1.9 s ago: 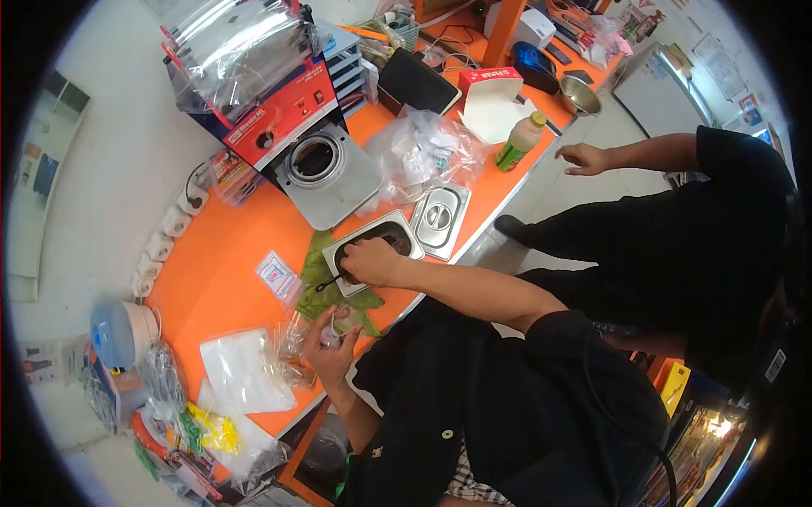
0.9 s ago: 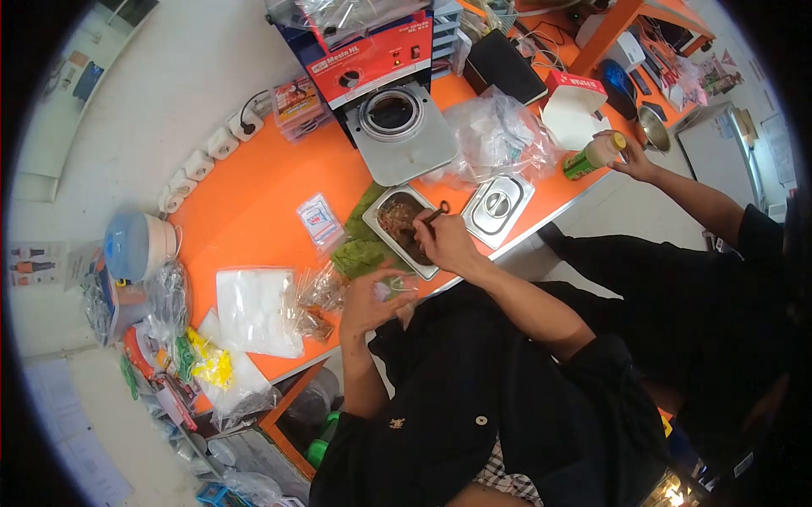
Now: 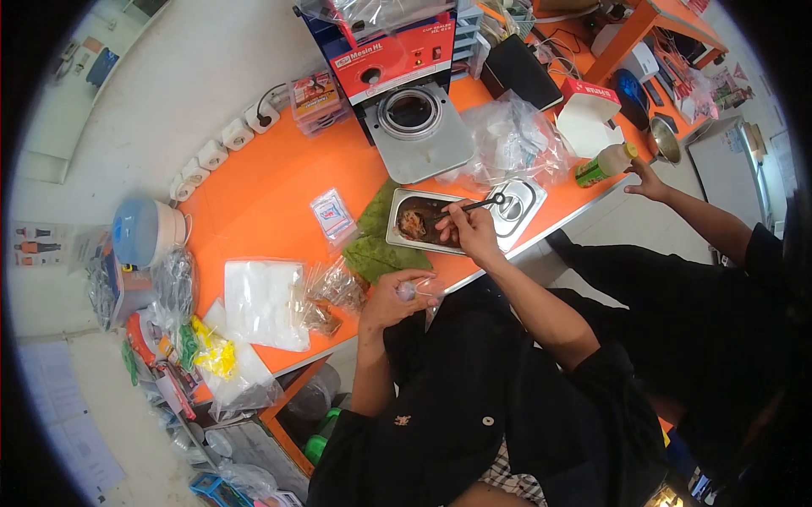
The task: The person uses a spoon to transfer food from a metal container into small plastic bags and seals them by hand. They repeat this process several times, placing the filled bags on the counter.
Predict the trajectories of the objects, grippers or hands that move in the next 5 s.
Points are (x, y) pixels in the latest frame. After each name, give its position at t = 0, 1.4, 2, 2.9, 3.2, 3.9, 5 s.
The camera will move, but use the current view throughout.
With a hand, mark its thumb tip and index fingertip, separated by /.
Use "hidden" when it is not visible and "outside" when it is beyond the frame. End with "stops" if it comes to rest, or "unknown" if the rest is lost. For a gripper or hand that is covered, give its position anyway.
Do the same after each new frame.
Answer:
black long-handled spoon: (462, 210) (464, 206) (475, 201) (491, 191) (496, 213) (463, 194) (463, 194)
bundle of empty small plastic bags: (406, 292) (422, 228) (415, 229) (410, 237) (403, 233) (387, 236) (393, 254)
small clear zip bag: (429, 295) (433, 217) (427, 210) (426, 231) (423, 222) (419, 211) (436, 232)
left hand: (434, 301)/(431, 276) (447, 221)/(427, 200) (438, 215)/(414, 195) (440, 237)/(400, 190) (439, 230)/(391, 189) (421, 224)/(394, 201) (418, 236)/(416, 236)
right hand: (452, 205)/(444, 214) (469, 236)/(458, 222) (464, 206)/(469, 213) (492, 183)/(481, 188) (485, 212)/(476, 209) (440, 220)/(435, 210) (449, 226)/(454, 181)

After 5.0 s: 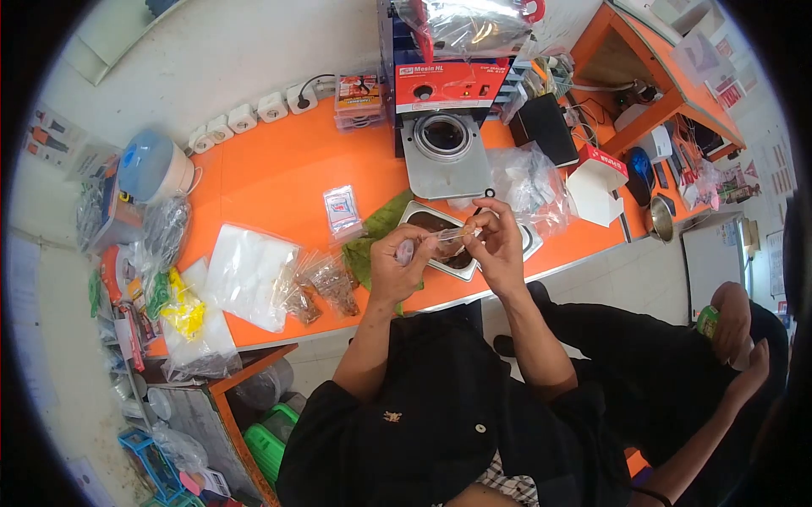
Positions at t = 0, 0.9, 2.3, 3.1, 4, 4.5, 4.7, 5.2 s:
bundle of empty small plastic bags: (405, 251) (360, 317) hidden hidden (369, 269) (419, 278) (419, 296) (431, 292)
small clear zip bag: (449, 241) (385, 298) hidden hidden hidden hidden hidden hidden
small clear zip bag: hidden hidden hidden hidden hidden hidden (458, 274) (466, 289)
left hand: (432, 240)/(429, 241) (382, 307)/(378, 304) (382, 254)/(374, 238) (391, 269)/(385, 258) (370, 260)/(364, 235) (435, 283)/(428, 251) (443, 294)/(439, 266) (454, 297)/(454, 287)
right hand: (462, 239)/(477, 200) (385, 302)/(384, 254) (431, 333)/(414, 311) (410, 284)/(412, 284) (417, 289)/(420, 281) (422, 257)/(416, 253) (449, 233)/(446, 225) (447, 280)/(443, 250)

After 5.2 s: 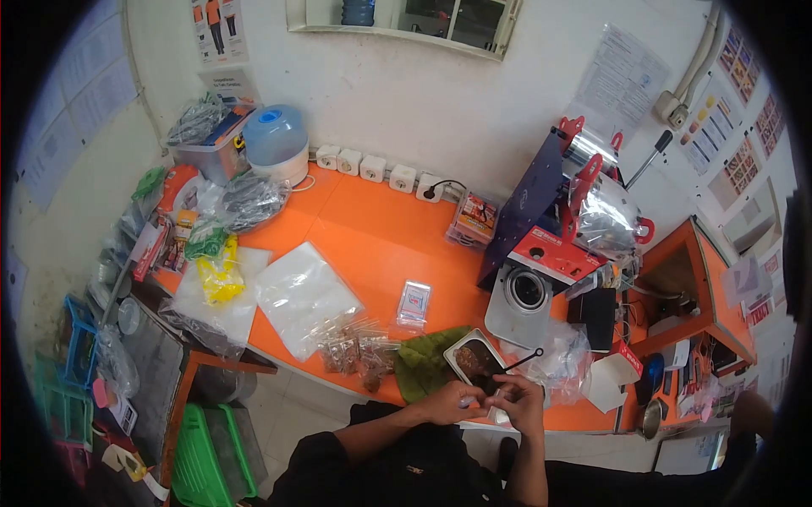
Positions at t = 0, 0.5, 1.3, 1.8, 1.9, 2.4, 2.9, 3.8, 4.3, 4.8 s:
black long-handled spoon: (511, 368) (511, 368) (511, 368) (511, 368) (511, 368) (511, 368) (511, 368) (487, 367) (487, 372) (524, 368)
bundle of empty small plastic bags: (467, 403) (470, 403) (483, 411) (481, 408) (478, 406) (477, 418) (479, 408) (420, 374) (424, 377) (454, 362)
small clear zip bag: (496, 413) (499, 418) (510, 427) (504, 426) (506, 412) (495, 421) (505, 401) (450, 374) (452, 376) (479, 358)
left hand: (484, 415)/(485, 407) (488, 417)/(489, 407) (502, 424)/(502, 418) (497, 414)/(496, 409) (493, 415)/(493, 411) (490, 426)/(482, 427) (494, 411)/(488, 408) (441, 391)/(443, 362) (443, 395)/(445, 370) (472, 373)/(471, 346)
right hand: (487, 400)/(496, 378) (490, 403)/(499, 393) (505, 407)/(510, 413) (499, 406)/(506, 406) (509, 403)/(521, 399) (494, 422)/(494, 429) (506, 403)/(511, 412) (484, 365)/(484, 362) (487, 366)/(480, 369) (542, 367)/(532, 368)

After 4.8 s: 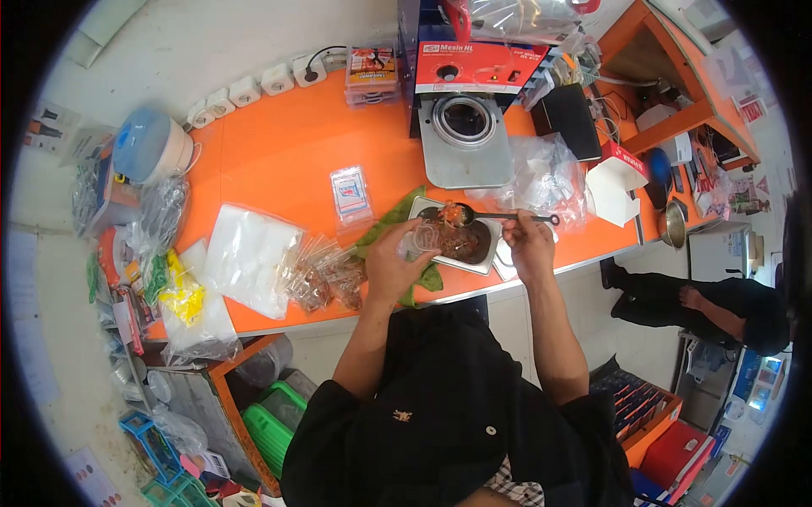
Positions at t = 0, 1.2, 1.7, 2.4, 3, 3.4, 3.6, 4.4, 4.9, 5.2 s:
black long-handled spoon: (501, 215) (511, 246) (432, 223) stops
bundle of empty small plastic bags: (409, 248) (426, 244) (431, 249) (414, 262) (293, 249) (426, 306) (439, 294) (432, 288) (442, 303) (445, 300)
small clear zip bag: (426, 240) (444, 229) (451, 231) (449, 249) (307, 215) stops
small clear zip bag: hidden hidden hidden hidden hidden hidden (452, 271) (472, 278) (463, 291) (465, 294)
left hand: (437, 251)/(419, 220) (457, 240)/(433, 216) (459, 239)/(437, 216) (442, 249)/(442, 247) (292, 229)/(278, 237) (444, 297)/(432, 256) (460, 309)/(452, 275) (453, 289)/(454, 268) (463, 303)/(458, 303) (460, 299)/(451, 302)
right hand: (522, 209)/(510, 214) (502, 253)/(501, 246) (467, 248)/(463, 241) (457, 252)/(475, 204) (442, 270)/(450, 229) (427, 288)/(422, 274) (455, 254)/(457, 240) (480, 260)/(483, 257) (467, 302)/(472, 306) (473, 296)/(483, 302)

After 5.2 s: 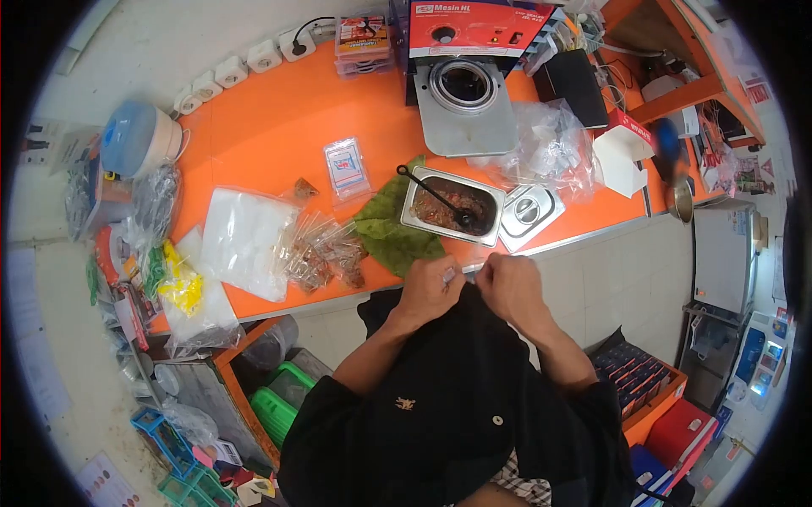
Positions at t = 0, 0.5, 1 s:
bundle of empty small plastic bags: (449, 275) (425, 269) (424, 297)
small clear zip bag: (471, 269) (441, 251) (441, 294)
left hand: (465, 274)/(456, 278) (449, 268)/(437, 243) (445, 323)/(452, 288)
right hand: (479, 271)/(489, 277) (441, 247)/(455, 250) (447, 210)/(446, 200)

